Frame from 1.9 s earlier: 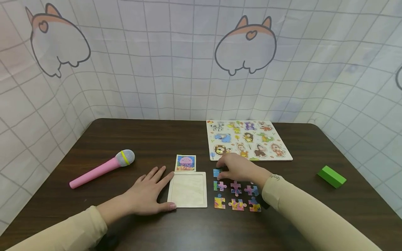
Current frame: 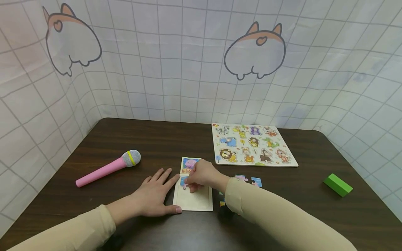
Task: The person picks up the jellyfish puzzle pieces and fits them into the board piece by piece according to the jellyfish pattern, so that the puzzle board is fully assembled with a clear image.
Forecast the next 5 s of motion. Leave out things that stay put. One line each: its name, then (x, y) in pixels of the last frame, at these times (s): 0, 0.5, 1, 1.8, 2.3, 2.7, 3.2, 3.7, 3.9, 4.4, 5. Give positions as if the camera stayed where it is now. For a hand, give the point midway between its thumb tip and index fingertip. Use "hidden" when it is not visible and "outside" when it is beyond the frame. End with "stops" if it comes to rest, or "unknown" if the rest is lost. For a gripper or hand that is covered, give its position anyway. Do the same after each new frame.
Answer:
pink jigsaw piece with jellyfish head: (241, 178) (241, 178) (241, 178) (241, 178) (241, 178) (241, 178) (239, 178) (239, 178) (238, 177) (226, 172) (202, 181)
right hand: (188, 182) (187, 180) (188, 182) (198, 174) (229, 170) (239, 172) (238, 176) (238, 175) (238, 175) (227, 168) (205, 176)

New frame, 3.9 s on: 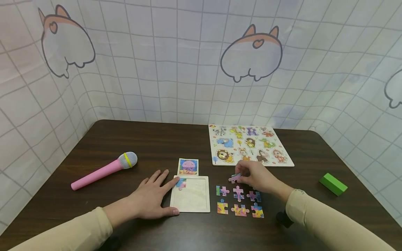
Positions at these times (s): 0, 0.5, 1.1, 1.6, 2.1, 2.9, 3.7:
pink jigsaw piece with jellyfish head: (235, 178) (223, 173) (199, 182) (189, 183) stops
right hand: (235, 175) (224, 169) (202, 178) (193, 180) stops

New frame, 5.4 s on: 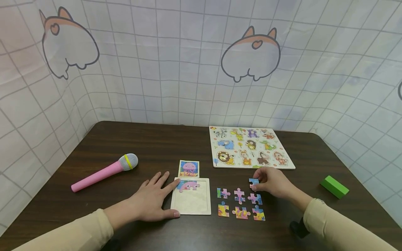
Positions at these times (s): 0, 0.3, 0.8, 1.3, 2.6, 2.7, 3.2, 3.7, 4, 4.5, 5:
blue corner jigsaw piece: (254, 183) (254, 180) (231, 175) (208, 182) (202, 186) stops
right hand: (250, 182) (250, 178) (230, 172) (208, 178) (202, 183) (202, 183) (202, 183) (202, 183) (203, 183) (204, 181) (224, 181)

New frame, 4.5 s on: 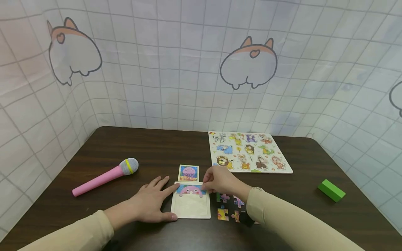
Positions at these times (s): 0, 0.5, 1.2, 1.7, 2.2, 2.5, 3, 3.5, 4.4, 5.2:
green and pink edge jigsaw piece: (222, 198) (222, 198) (222, 196) (221, 196) (213, 193) (197, 195) (183, 198) stops
right hand: (203, 184) (223, 185) (221, 194) (221, 193) (213, 188) (199, 188) (185, 193) (183, 193) (184, 192) (198, 187)

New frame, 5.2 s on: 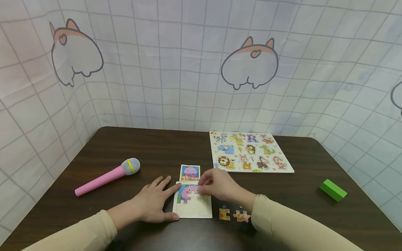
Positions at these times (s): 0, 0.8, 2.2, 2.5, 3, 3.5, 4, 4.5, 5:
pink and purple tentacle jigsaw piece: hidden (240, 199) (212, 190) (198, 198) (193, 199) stops
right hand: (200, 187) (237, 193) (210, 187) (197, 192) stops

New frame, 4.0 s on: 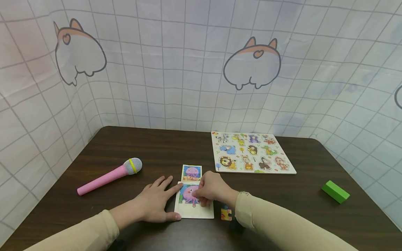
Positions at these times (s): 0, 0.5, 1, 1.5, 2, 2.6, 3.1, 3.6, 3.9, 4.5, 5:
pink and blue edge jigsaw piece: (258, 205) (258, 205) (258, 205) (258, 205) (258, 205) (258, 205) (257, 202) (253, 198) (246, 195) (215, 197) (204, 199)
right hand: (196, 194) (197, 194) (197, 193) (197, 196) (213, 187) (257, 192) (256, 199) (253, 194) (245, 189) (216, 190) (206, 192)

